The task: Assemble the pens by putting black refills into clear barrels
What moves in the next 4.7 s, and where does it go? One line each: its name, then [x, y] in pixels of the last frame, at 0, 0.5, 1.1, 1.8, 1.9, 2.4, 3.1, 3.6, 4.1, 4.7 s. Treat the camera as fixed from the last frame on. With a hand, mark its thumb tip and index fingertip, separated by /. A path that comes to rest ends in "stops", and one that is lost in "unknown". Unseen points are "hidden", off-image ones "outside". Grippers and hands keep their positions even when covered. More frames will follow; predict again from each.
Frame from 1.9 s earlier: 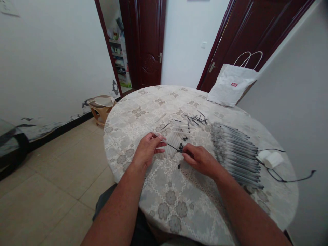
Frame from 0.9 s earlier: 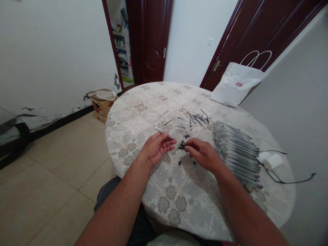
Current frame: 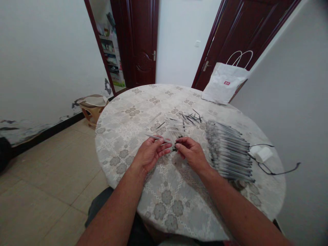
right hand: [176, 144]/[176, 143] [174, 147]/[175, 145] [174, 147]/[175, 145] [175, 147]/[175, 145] [174, 148]/[175, 147] [175, 148]/[175, 146] [176, 146]/[176, 155] [176, 146]/[175, 154] [188, 158]/[193, 148] [186, 159]/[190, 150]

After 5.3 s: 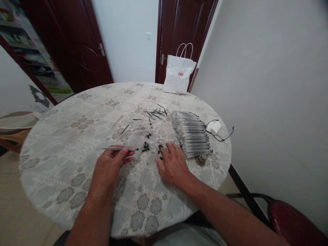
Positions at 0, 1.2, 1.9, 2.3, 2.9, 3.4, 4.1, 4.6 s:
pile of clear pen caps: [158, 147] [157, 147] [158, 145] [158, 142] [153, 145] [141, 148] stops
right hand: [158, 160]/[161, 150] [156, 154]/[156, 150] [155, 157]/[157, 147] [157, 146]/[159, 138] [153, 149]/[157, 139] [143, 139]/[141, 135] [147, 148]/[145, 144] [143, 155]/[143, 159]

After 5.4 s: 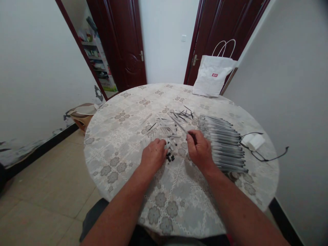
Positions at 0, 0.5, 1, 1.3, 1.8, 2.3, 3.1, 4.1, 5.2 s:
clear pen barrel: [179, 125] [179, 128] [167, 135] [165, 138] [167, 136] [168, 135] [161, 140] stops
left hand: [166, 151]/[166, 147] [161, 149]/[162, 149] [156, 138]/[155, 138] [153, 137]/[152, 135] [162, 165]/[159, 160] [149, 135]/[149, 132] [141, 132]/[145, 134] [143, 132]/[148, 131] [149, 132]/[151, 131]
right hand: [189, 137]/[188, 134] [187, 138]/[186, 136] [177, 145]/[175, 143] [175, 146]/[173, 145] [177, 145]/[175, 143] [178, 145]/[176, 143] [173, 149]/[172, 147] [171, 151]/[169, 148] [169, 147]/[170, 151]

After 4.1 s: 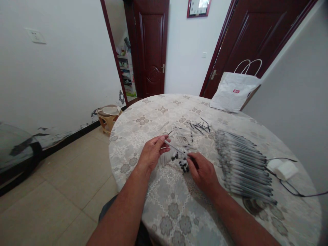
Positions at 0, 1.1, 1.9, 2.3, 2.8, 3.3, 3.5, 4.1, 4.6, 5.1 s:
clear pen barrel: [177, 149] [179, 149] [241, 138] hidden hidden hidden hidden hidden hidden hidden
bunch of black refills: [199, 127] [199, 127] [199, 127] [199, 127] [199, 127] [199, 127] [199, 127] [196, 126] [194, 128] [187, 132]
right hand: [189, 160]/[187, 157] [188, 156]/[188, 161] [249, 143]/[246, 142] [247, 144]/[243, 143] [204, 157]/[200, 154] [195, 154]/[194, 154] [191, 137]/[193, 135] [195, 117]/[200, 117] [197, 122]/[200, 121] [191, 136]/[193, 134]

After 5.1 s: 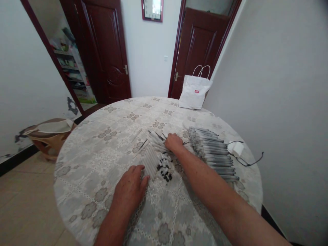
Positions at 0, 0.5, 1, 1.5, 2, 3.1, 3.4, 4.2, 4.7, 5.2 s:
bunch of black refills: [164, 138] [166, 145] [173, 160] stops
clear pen barrel: hidden hidden [145, 165] [138, 167] [147, 161] [135, 158] [136, 149] [139, 157] [142, 158] [152, 164]
black pen refill: hidden hidden [179, 152] [179, 156] [177, 159] [170, 161] [181, 151] [165, 160] [162, 160] [163, 164]
left hand: [145, 176]/[144, 170] [145, 172]/[144, 166] [145, 173]/[143, 168] [136, 177]/[136, 170] [152, 165]/[151, 164] [141, 158]/[138, 151] [136, 154]/[138, 153] [140, 154]/[141, 156] [145, 155]/[145, 156] [156, 160]/[156, 160]
right hand: [168, 141]/[170, 138] [170, 150]/[170, 150] [180, 150]/[180, 153] [181, 156]/[181, 149] [183, 154]/[182, 153] [172, 172]/[171, 173] [180, 160]/[177, 160] [173, 166]/[171, 166] [173, 166]/[170, 167] [173, 169]/[167, 165]

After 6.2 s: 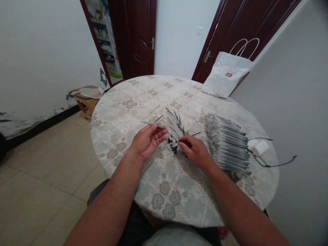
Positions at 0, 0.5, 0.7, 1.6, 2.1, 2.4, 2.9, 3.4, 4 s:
clear pen barrel: [154, 125] [153, 126] [153, 126] [164, 131] stops
small black pen tip: hidden [173, 151] [173, 151] [180, 137] [179, 138] stops
left hand: [159, 125]/[160, 128] [161, 127]/[160, 128] [161, 127]/[161, 128] [171, 135]/[172, 133] [172, 136]/[173, 133] [174, 136]/[173, 134] stops
right hand: [180, 144]/[179, 145] [175, 154]/[176, 154] [176, 153]/[176, 153] [180, 140]/[181, 139] [179, 140]/[180, 139] [180, 140]/[180, 139] [183, 141]/[181, 138] stops

